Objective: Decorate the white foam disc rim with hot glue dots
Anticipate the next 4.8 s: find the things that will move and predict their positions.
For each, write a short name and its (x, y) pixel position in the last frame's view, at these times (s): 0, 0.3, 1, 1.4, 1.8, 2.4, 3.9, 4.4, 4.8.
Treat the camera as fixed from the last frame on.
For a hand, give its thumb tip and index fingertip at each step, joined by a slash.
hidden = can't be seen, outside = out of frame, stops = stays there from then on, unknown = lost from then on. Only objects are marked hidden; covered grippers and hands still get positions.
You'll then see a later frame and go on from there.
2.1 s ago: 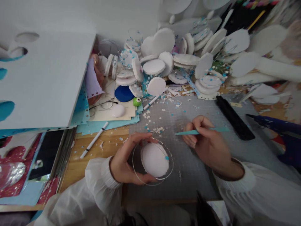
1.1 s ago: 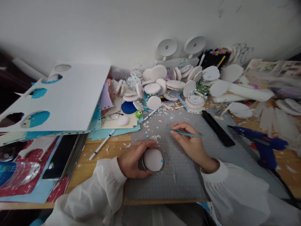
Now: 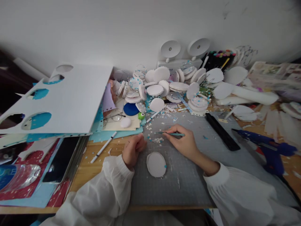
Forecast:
teal tweezers: (173, 134) (185, 136) (182, 149) (180, 144) (181, 143) (184, 139) (142, 165) (144, 167) (145, 167)
blue hot glue gun: (270, 147) (270, 147) (270, 147) (270, 147) (270, 147) (270, 147) (270, 147) (270, 144) (235, 139)
left hand: (142, 132)/(136, 148) (146, 135)/(145, 146) (156, 143)/(157, 146) (157, 144)/(158, 146) (156, 145)/(159, 147) (156, 144)/(159, 148) (149, 146)/(146, 157) (152, 148)/(147, 159) (153, 150)/(146, 160)
right hand: (164, 134)/(167, 135) (169, 137)/(173, 137) (171, 148)/(175, 151) (171, 145)/(177, 144) (172, 144)/(178, 144) (176, 140)/(181, 140) unknown

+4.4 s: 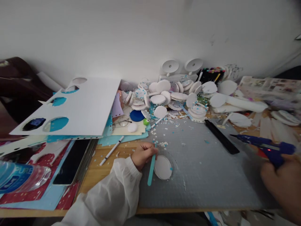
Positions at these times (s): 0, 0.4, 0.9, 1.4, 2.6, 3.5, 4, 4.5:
teal tweezers: (152, 166) (153, 167) (155, 167) (156, 167) (156, 168) (152, 168) (150, 179) (169, 189)
blue hot glue gun: (268, 147) (236, 141) (192, 133) (189, 133) (187, 134) (242, 131) (256, 141) (266, 148)
left hand: (159, 149)/(155, 159) (160, 150)/(154, 160) (164, 153)/(153, 162) (166, 155)/(153, 162) (166, 157)/(153, 163) (159, 152)/(153, 163) (156, 158)/(152, 171) (167, 162)/(169, 179)

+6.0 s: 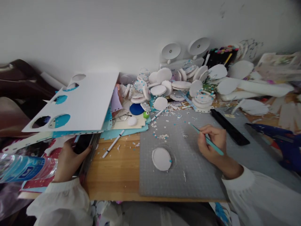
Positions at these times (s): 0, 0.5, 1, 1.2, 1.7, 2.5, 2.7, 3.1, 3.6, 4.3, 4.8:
white foam disc with wire loops: (161, 159) (161, 159) (161, 159) (161, 159) (161, 159) (164, 148) (163, 146) stops
teal tweezers: (209, 141) (208, 142) (208, 142) (208, 142) (208, 143) (203, 135) (206, 139) (202, 153) (202, 167) stops
tiny white decoration piece: hidden hidden hidden hidden hidden (177, 125) (178, 132) (173, 142) (173, 150) (173, 150) hidden
right hand: (198, 135)/(200, 137) (197, 135)/(199, 137) (196, 135)/(199, 138) (196, 136)/(199, 138) (197, 136)/(199, 139) (194, 129)/(197, 129) (198, 134)/(203, 135) (193, 149)/(203, 153) (190, 162)/(202, 165) (189, 162)/(197, 169) (189, 162)/(200, 167)

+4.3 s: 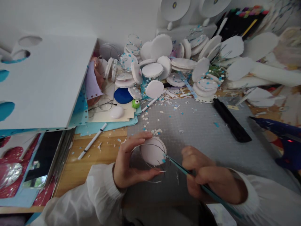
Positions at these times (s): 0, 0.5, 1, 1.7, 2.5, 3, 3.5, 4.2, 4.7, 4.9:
white foam disc with wire loops: (153, 152) (153, 150) (153, 150) (154, 151) (152, 152) (146, 152) (142, 151) (149, 152) (155, 158) (159, 163)
teal tweezers: (202, 186) (203, 183) (202, 163) (195, 154) (189, 149) (197, 132) (188, 140) (185, 135) (183, 137) (188, 135)
left hand: (161, 176)/(145, 142) (160, 176)/(144, 142) (161, 177)/(144, 140) (160, 174)/(145, 139) (159, 172)/(145, 138) (151, 166)/(144, 135) (147, 161)/(142, 135) (159, 166)/(146, 137) (164, 180)/(155, 142) (165, 198)/(158, 143)
right hand: (187, 174)/(200, 189) (188, 173)/(203, 186) (192, 156)/(195, 157) (185, 147)/(188, 148) (180, 144)/(183, 145) (189, 126)/(191, 129) (175, 136)/(177, 134) (175, 134)/(175, 135) (172, 135)/(173, 137) (176, 134)/(178, 135)

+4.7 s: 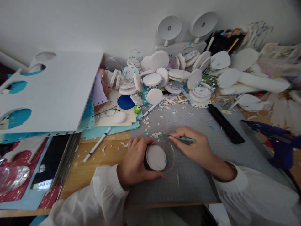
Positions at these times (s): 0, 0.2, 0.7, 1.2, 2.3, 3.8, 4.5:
teal tweezers: (181, 138) (185, 137) (182, 153) (183, 152) (183, 152) (191, 138) (190, 136)
left hand: (166, 179)/(156, 143) (166, 194)/(159, 144) (153, 149)/(155, 148) (153, 149)/(154, 149) (153, 151)/(157, 149) (147, 155)/(156, 152) (150, 160)/(158, 162)
right hand: (172, 137)/(173, 138) (175, 136)/(176, 137) (172, 154)/(174, 155) (172, 153)/(174, 153) (172, 154)/(175, 153) (182, 138)/(186, 138) (182, 138)/(186, 137)

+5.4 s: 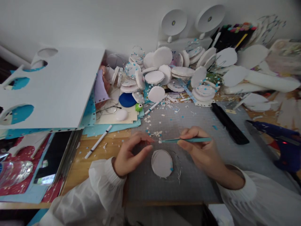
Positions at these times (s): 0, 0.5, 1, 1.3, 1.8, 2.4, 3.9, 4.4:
teal tweezers: (187, 141) (183, 142) (183, 145) (183, 146) (190, 136) (152, 169) (141, 171) (140, 170)
blue hot glue gun: (285, 138) (285, 138) (285, 138) (285, 138) (285, 138) (285, 138) hidden (194, 123)
left hand: (151, 148)/(154, 144) (154, 149)/(155, 151) (154, 150)/(157, 151) (155, 153)/(158, 154) (152, 149)/(154, 156) (145, 158)/(147, 172) (151, 149)/(146, 163) (151, 149)/(145, 164)
right hand: (179, 141)/(184, 141) (177, 145)/(181, 145) (175, 148)/(180, 148) (174, 149)/(179, 148) (180, 138)/(185, 139) (161, 202)/(152, 188) unknown

